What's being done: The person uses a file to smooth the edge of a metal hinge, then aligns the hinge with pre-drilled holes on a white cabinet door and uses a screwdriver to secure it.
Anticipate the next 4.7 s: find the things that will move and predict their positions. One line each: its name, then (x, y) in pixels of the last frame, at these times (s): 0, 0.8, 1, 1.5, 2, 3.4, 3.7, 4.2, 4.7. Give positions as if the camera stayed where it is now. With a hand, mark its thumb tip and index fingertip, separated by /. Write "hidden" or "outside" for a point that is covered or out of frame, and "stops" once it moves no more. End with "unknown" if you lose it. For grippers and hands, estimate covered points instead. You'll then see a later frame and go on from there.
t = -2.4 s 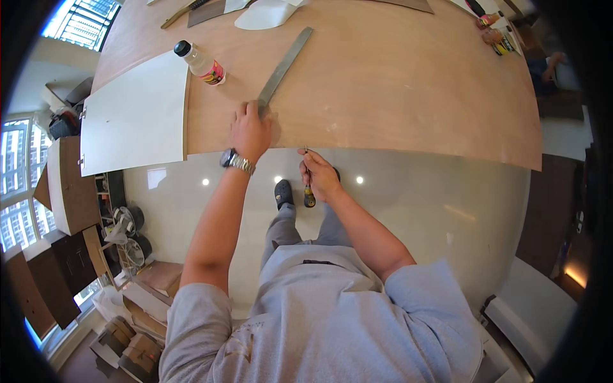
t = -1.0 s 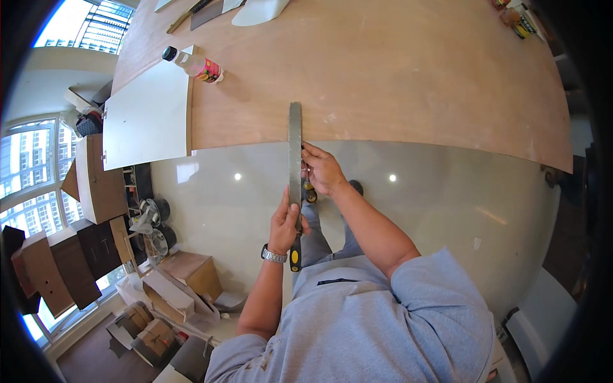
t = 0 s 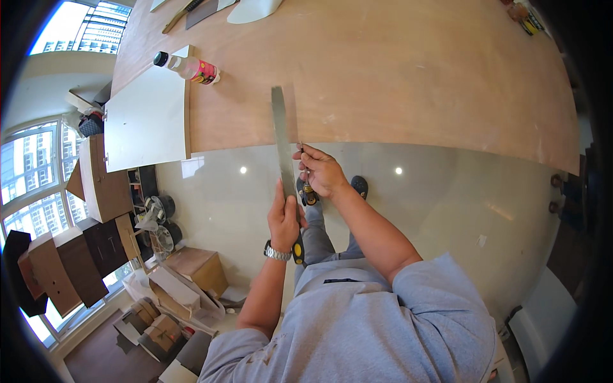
flat metal file with black and yellow handle: (286, 170) (296, 184) (296, 161) (284, 177) (293, 179) (283, 141) (282, 171) (292, 182) (292, 185)
left hand: (292, 197)/(280, 177) (300, 211)/(288, 192) (298, 187)/(288, 167) (286, 201)/(275, 181) (295, 204)/(286, 185) (291, 167)/(277, 150) (288, 198)/(275, 179) (295, 209)/(285, 190) (296, 211)/(286, 192)

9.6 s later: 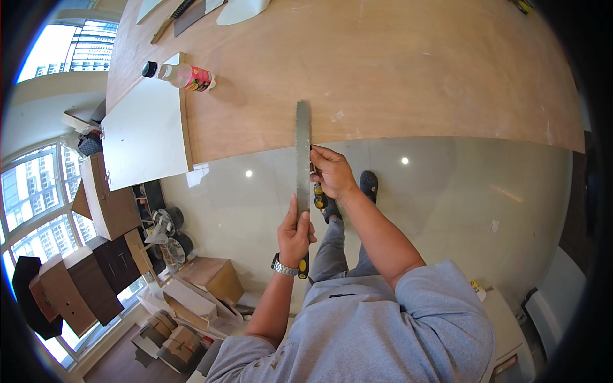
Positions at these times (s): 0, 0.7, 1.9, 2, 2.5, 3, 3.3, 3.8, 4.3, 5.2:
flat metal file with black and yellow handle: (303, 186) (301, 171) (291, 169) (292, 171) (300, 183) (302, 185) (302, 187) (293, 155) (298, 181) (303, 186)
left hand: (306, 215)/(294, 195) (307, 196)/(295, 177) (316, 192)/(298, 180) (311, 195)/(293, 180) (304, 211)/(291, 190) (306, 214)/(293, 192) (308, 214)/(295, 193) (301, 182)/(287, 160) (302, 207)/(290, 186) (307, 213)/(295, 192)

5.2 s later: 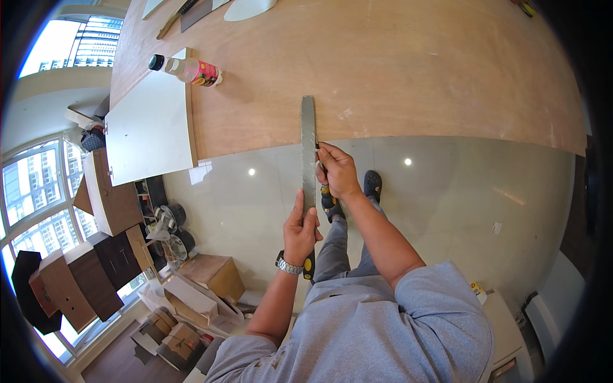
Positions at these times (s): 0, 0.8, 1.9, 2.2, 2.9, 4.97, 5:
flat metal file with black and yellow handle: (309, 184) (309, 146) (310, 184) (311, 161) (305, 182) (283, 92) (283, 92)
screwdriver with black and yellow handle: (325, 185) (325, 184) (324, 184) (326, 183) (325, 184) (286, 210) (274, 213)
left hand: (313, 211)/(300, 190) (313, 166)/(299, 146) (315, 211)/(302, 190) (317, 186)/(303, 166) (311, 208)/(298, 187) (291, 228)/(283, 215) (279, 231)/(269, 218)
right hand: (321, 151)/(313, 144) (321, 150)/(314, 145) (321, 151)/(313, 146) (321, 150)/(314, 146) (322, 149)/(312, 147) (310, 150)/(300, 154) (296, 156)/(288, 161)

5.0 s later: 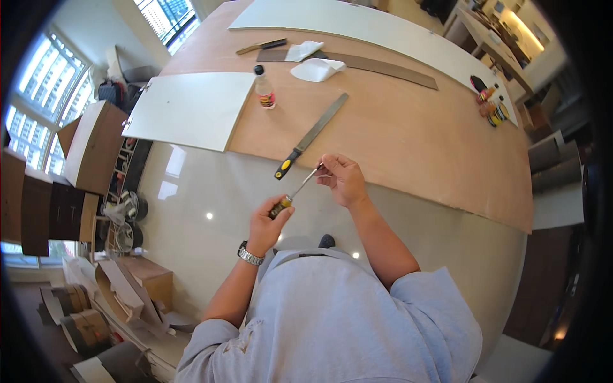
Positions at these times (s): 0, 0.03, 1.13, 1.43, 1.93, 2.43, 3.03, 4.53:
screwdriver with black and yellow handle: (292, 195) (285, 194) (139, 176) (121, 156) (112, 130) (116, 125) (116, 122) (118, 120)
left hand: (291, 209)/(288, 200) (282, 208)/(278, 197) (139, 184)/(136, 175) (119, 160)/(120, 161) (110, 132)/(110, 133) (114, 126)/(114, 127) (114, 121)/(113, 125) (116, 120)/(115, 123)
right hand: (329, 156)/(321, 157) (321, 155)/(315, 158) (158, 144)/(160, 150) (139, 129)/(141, 135) (138, 128)/(140, 125) (134, 129)/(136, 127) (132, 131)/(134, 129) (139, 120)/(140, 121)

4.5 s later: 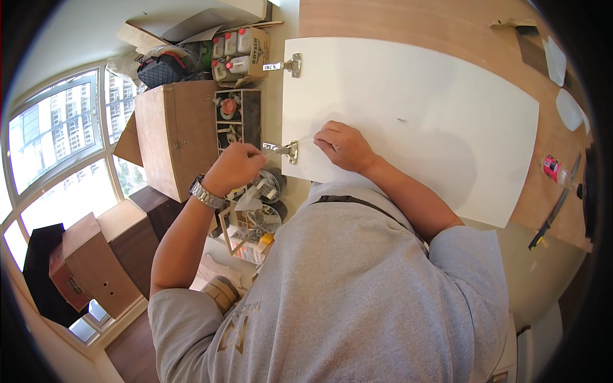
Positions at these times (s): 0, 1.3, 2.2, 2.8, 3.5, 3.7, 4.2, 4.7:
screwdriver with black and yellow handle: (266, 155) (274, 153) (274, 153) (275, 154) (269, 153) (267, 158) (285, 151) (276, 150)
left hand: (264, 160)/(261, 162) (257, 166)/(268, 148) (260, 169)/(265, 157) (261, 173)/(268, 158) (265, 161)/(263, 157) (264, 168)/(262, 163) (281, 155)/(278, 153) (292, 150)/(299, 136)
right hand: (319, 143)/(320, 141) (318, 147)/(320, 145) (317, 146)/(319, 144) (317, 145)/(319, 142) (318, 141)/(319, 141) (318, 142)/(319, 142) (320, 138)/(320, 135) (291, 165)/(279, 150)

